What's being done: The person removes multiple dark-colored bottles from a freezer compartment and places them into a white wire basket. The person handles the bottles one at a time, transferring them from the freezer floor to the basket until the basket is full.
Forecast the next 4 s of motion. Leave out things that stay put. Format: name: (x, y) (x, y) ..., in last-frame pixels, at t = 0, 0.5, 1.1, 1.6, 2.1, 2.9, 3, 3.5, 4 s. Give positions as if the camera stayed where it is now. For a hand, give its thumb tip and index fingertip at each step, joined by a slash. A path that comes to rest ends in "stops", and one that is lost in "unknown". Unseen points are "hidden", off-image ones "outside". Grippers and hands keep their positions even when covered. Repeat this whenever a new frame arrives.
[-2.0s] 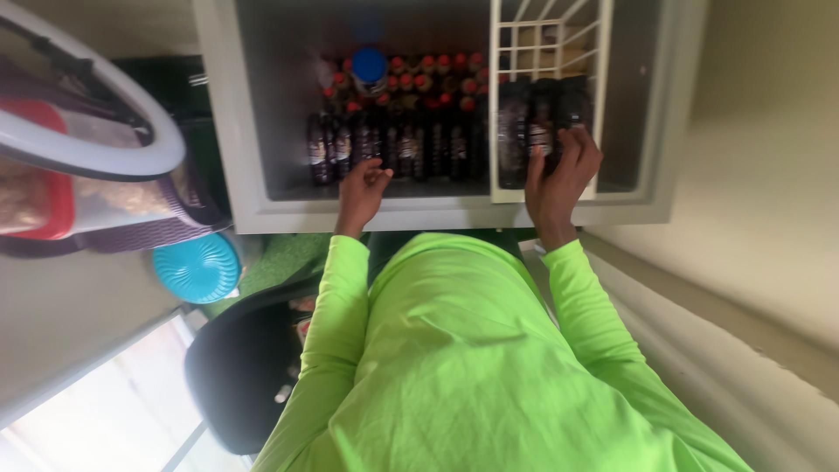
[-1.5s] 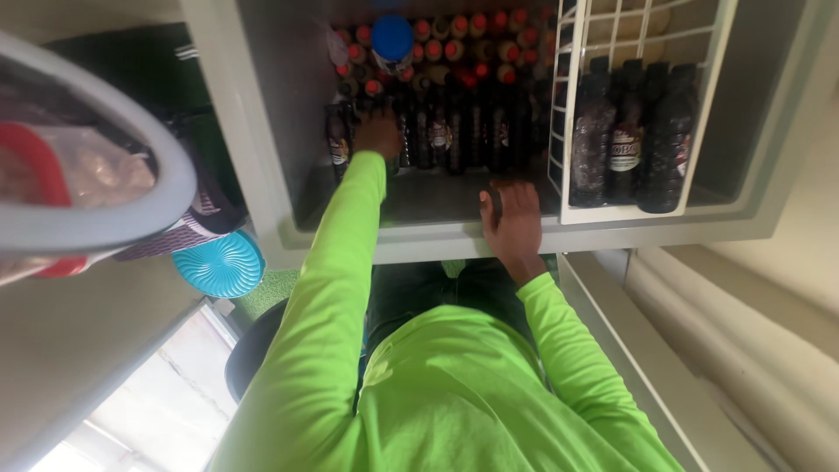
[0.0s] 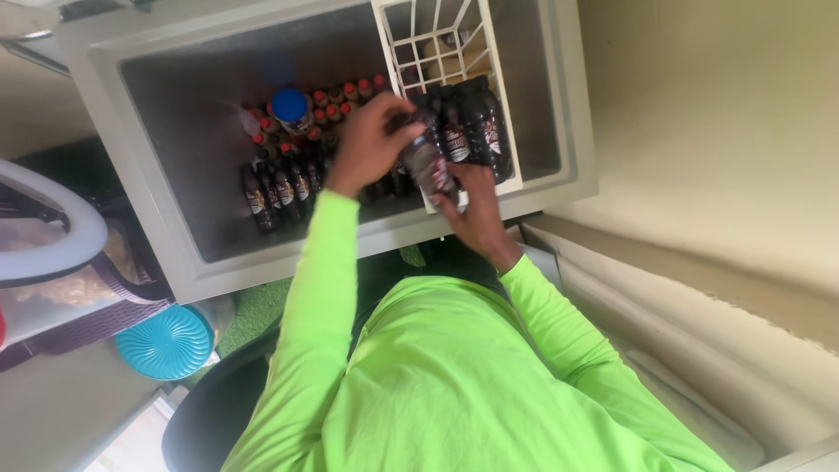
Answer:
dark drink bottle: (426, 160) (447, 147) (460, 147) stops
dark drink bottle: (283, 189) (283, 189) (283, 189) (290, 175) (295, 174) (432, 65) (454, 43) (469, 48) (465, 60)
left hand: (420, 131)/(411, 113) (434, 108)/(425, 92) (320, 191)/(309, 183) (297, 167)/(292, 151) (307, 177)/(301, 174) (437, 72)/(424, 54) (458, 51)/(450, 32) (481, 56)/(473, 32) (359, 106)/(348, 88)
right hand: (438, 200)/(450, 165) (455, 202)/(459, 171) (365, 200)/(379, 203) (360, 185)/(369, 182) (361, 187)/(377, 194) (447, 208)/(446, 207) (461, 207)/(459, 203) (468, 212)/(464, 208) (375, 204)/(381, 198)

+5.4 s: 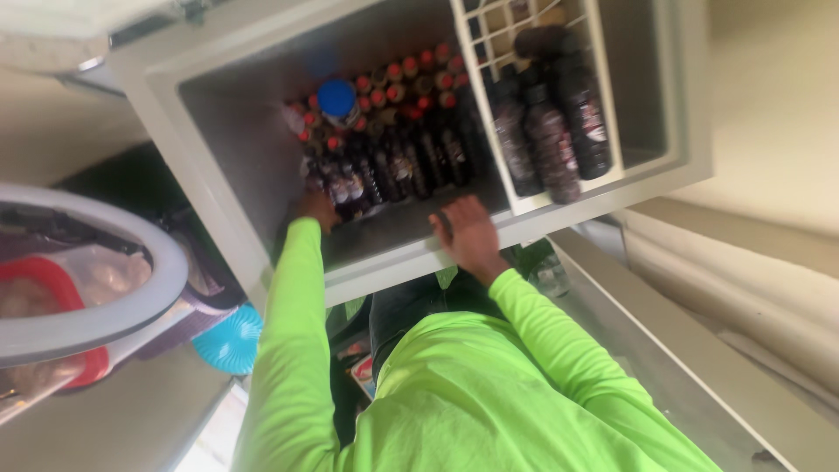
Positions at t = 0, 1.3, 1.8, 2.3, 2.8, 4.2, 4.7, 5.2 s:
dark drink bottle: (316, 194) (525, 36) (528, 42) stops
dark drink bottle: hidden hidden hidden (386, 167) (403, 151) (505, 74) stops
left hand: (333, 221)/(326, 216) (539, 49)/(536, 18) (405, 115)/(387, 97) (383, 173)/(376, 168) (429, 156)/(404, 143) (515, 87)/(508, 56) (416, 170)/(387, 147) (327, 218)/(324, 215)
right hand: (433, 218)/(446, 214) (458, 253)/(450, 219) (458, 239)/(467, 220) (454, 209)/(464, 201) (448, 208)/(460, 202) (570, 232)/(560, 220) (487, 245)/(488, 226) (443, 220)/(456, 211)

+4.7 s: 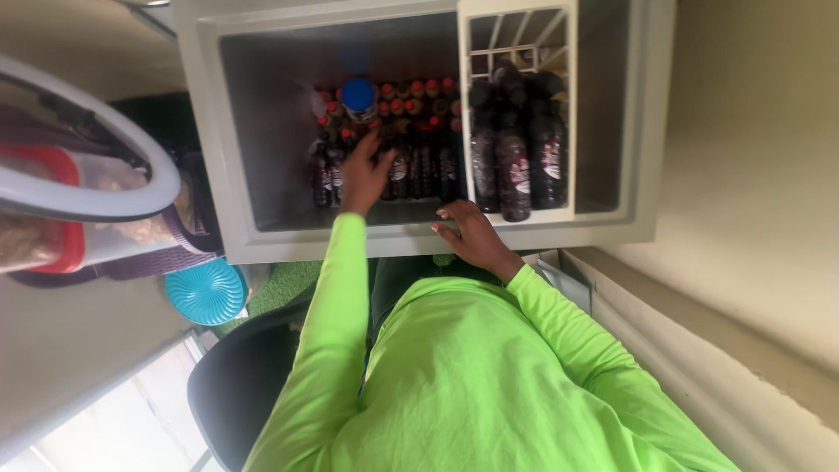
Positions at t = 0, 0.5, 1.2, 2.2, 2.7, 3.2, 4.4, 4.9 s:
dark drink bottle: hidden (422, 155) (446, 149) (428, 121) (562, 69) hidden hidden hidden
left hand: (393, 154)/(374, 129) (307, 178)/(305, 174) (340, 109)/(330, 102) (336, 111)/(324, 100) (337, 119)/(326, 94) (345, 111)/(332, 95) (352, 124)/(345, 100) (344, 128)/(338, 109)
right hand: (435, 228)/(441, 215) (408, 206)/(422, 203) (427, 125)/(436, 119) (448, 126)/(462, 102) (601, 57)/(616, 50) (495, 65)/(501, 60) (430, 157)/(429, 138) unknown

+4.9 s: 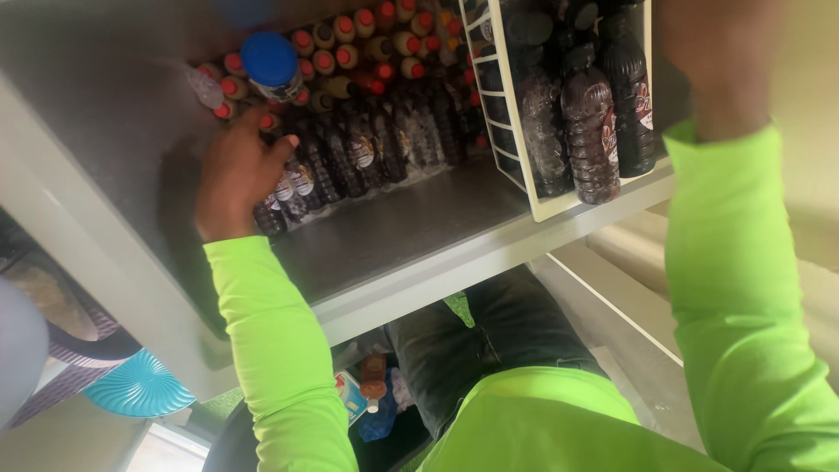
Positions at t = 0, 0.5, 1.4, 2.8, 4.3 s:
dark drink bottle: (447, 125) (447, 125) (449, 90) hidden hidden
left hand: (293, 141)/(268, 108) (306, 123)/(278, 80) (301, 116)/(267, 84) (317, 127)/(287, 95) (307, 121)/(273, 83)

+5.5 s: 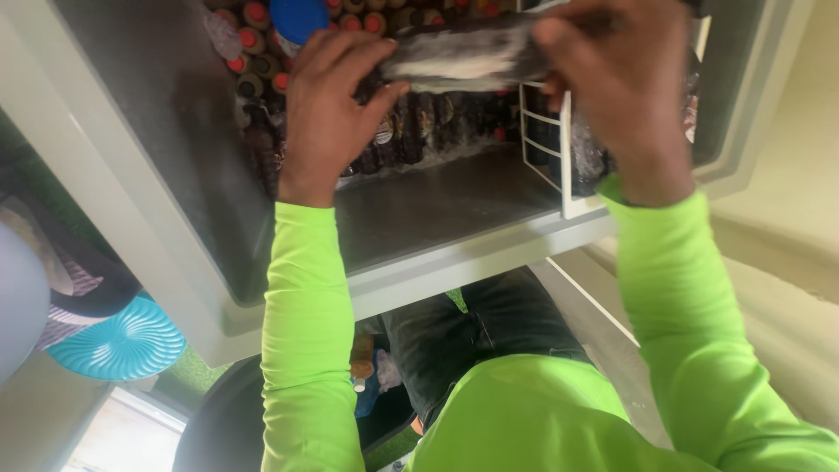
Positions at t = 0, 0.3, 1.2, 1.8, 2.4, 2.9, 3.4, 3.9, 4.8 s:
frost-covered dark bottle: (461, 55) (688, 43) (692, 44) (711, 43) hidden hidden hidden hidden hidden
dark drink bottle: hidden hidden hidden hidden hidden (456, 64) (382, 10) (351, 15) (351, 15)
dark drink bottle: hidden hidden hidden (414, 120) (414, 120) (414, 120) (414, 120) (414, 120) (425, 70)
left hand: (397, 87)/(383, 40) (380, 74)/(361, 34) (368, 83)/(350, 39) (351, 71)/(325, 38) (328, 61)/(298, 31) (326, 56)/(294, 22) (337, 60)/(305, 34) stops
right hand: (550, 27)/(555, 28) (830, 78)/(817, 81) (733, 76)/(750, 63) (463, 132)/(459, 120) (420, 82)/(423, 72) (460, 103)/(461, 88) (439, 15)/(441, 8) (425, 37)/(431, 31) (436, 32)/(442, 27)

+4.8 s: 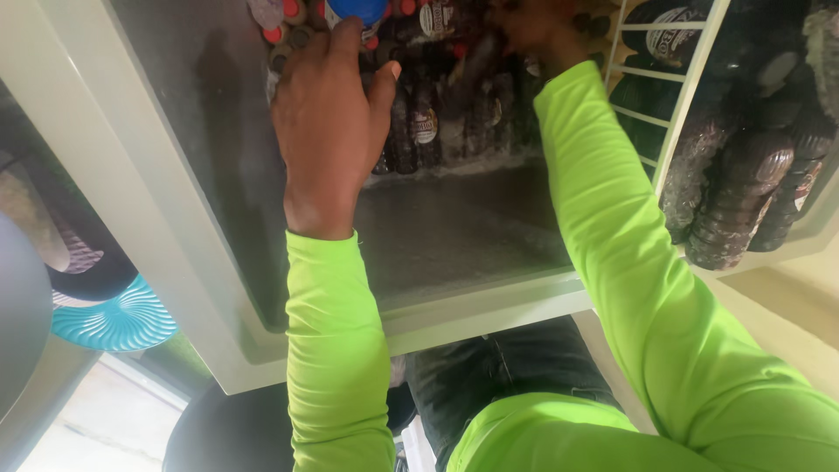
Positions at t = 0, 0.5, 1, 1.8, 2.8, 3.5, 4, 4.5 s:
dark drink bottle: (402, 135) (402, 135) (402, 135) (402, 135) (423, 77) (478, 16) hidden hidden
right hand: (489, 26)/(495, 21) outside/(479, 1) (412, 84)/(421, 67) (510, 5)/outside (445, 41)/(448, 32) outside unknown

